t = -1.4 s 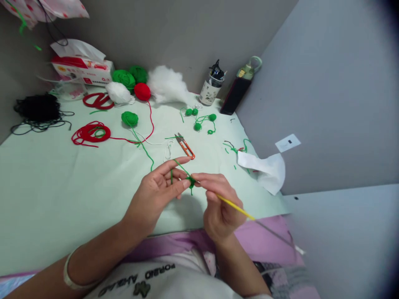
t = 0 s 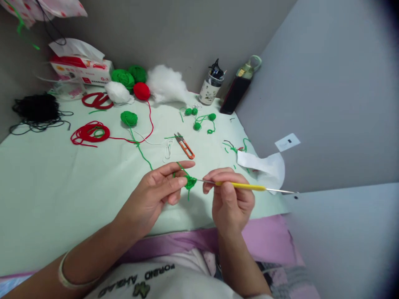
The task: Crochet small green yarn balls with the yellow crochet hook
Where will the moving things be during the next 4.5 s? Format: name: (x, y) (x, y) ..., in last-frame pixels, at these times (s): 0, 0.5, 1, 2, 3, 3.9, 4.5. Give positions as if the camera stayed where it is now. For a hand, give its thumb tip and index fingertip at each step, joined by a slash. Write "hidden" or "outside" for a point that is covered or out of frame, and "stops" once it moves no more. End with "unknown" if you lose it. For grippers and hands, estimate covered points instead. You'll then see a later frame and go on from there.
yellow crochet hook: (243, 186) (225, 202) (233, 188) (233, 180) (240, 188) (212, 239) (244, 184)
right hand: (222, 182)/(212, 179) (203, 186)/(195, 179) (204, 181)/(198, 176) (217, 175)/(207, 176) (219, 182)/(209, 179) (196, 197)/(185, 194) (224, 180)/(214, 179)

